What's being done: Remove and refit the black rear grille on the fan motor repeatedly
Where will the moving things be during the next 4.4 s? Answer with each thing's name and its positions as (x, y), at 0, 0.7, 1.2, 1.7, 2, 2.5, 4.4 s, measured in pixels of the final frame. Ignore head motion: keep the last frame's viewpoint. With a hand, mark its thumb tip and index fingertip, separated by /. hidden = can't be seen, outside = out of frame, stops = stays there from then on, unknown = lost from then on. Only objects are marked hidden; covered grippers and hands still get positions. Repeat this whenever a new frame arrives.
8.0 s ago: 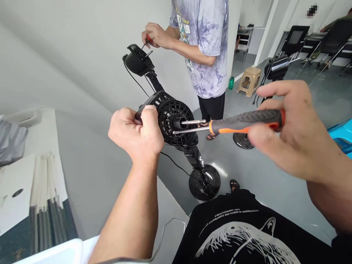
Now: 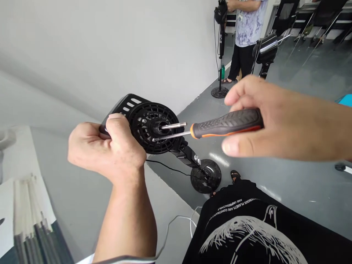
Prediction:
orange and black screwdriver: (212, 128) (212, 136) (209, 133) (211, 131) (211, 129) (211, 124) (232, 137)
black rear motor grille: (149, 125) (150, 125) (149, 126) (149, 126) (150, 125) (150, 126) (136, 126)
right hand: (225, 132)/(230, 112) (223, 135)/(216, 113) (213, 130)/(227, 129) (212, 122)/(236, 134) (227, 134)/(217, 107) (215, 108)/(236, 127) (229, 131)/(229, 124)

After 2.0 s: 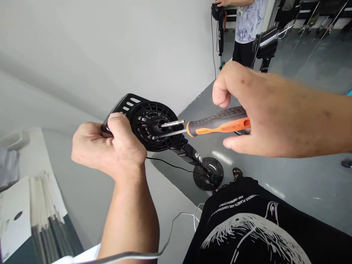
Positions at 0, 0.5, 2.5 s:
orange and black screwdriver: (206, 126) (206, 121) (230, 134)
black rear motor grille: (148, 124) (148, 125) (135, 125)
right hand: (222, 131)/(212, 104) (210, 105)/(232, 124) (227, 128)/(227, 122)

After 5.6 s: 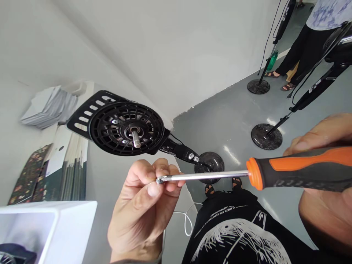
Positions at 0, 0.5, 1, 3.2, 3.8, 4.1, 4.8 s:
orange and black screwdriver: (275, 172) (273, 164) (272, 157) (189, 148) (217, 143) (215, 144) (226, 129)
small silver screw: (159, 180) (168, 173) (176, 175) (112, 119) (136, 129) (138, 130) (152, 125)
black rear motor grille: (121, 127) (121, 127) (121, 127) hidden (120, 135) (120, 135) (122, 135)
left hand: (172, 184)/(154, 185) (174, 178)/(156, 176) (181, 177)/(161, 183) unknown

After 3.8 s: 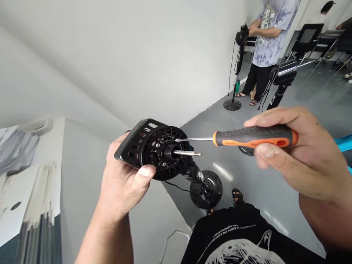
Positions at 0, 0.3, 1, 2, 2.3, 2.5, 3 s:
orange and black screwdriver: (239, 137) (237, 139) (238, 130) (234, 132) (230, 131) stops
left hand: (161, 163)/(164, 153) (162, 160)/(161, 153) (163, 159)/(157, 155) (158, 151)/(153, 156) (159, 151)/(156, 153) stops
right hand: (253, 142)/(254, 123) (248, 143)/(257, 114) (246, 137)/(254, 113) (247, 135)/(252, 119) (243, 134)/(251, 115) (247, 126)/(253, 122) (244, 134)/(251, 110)

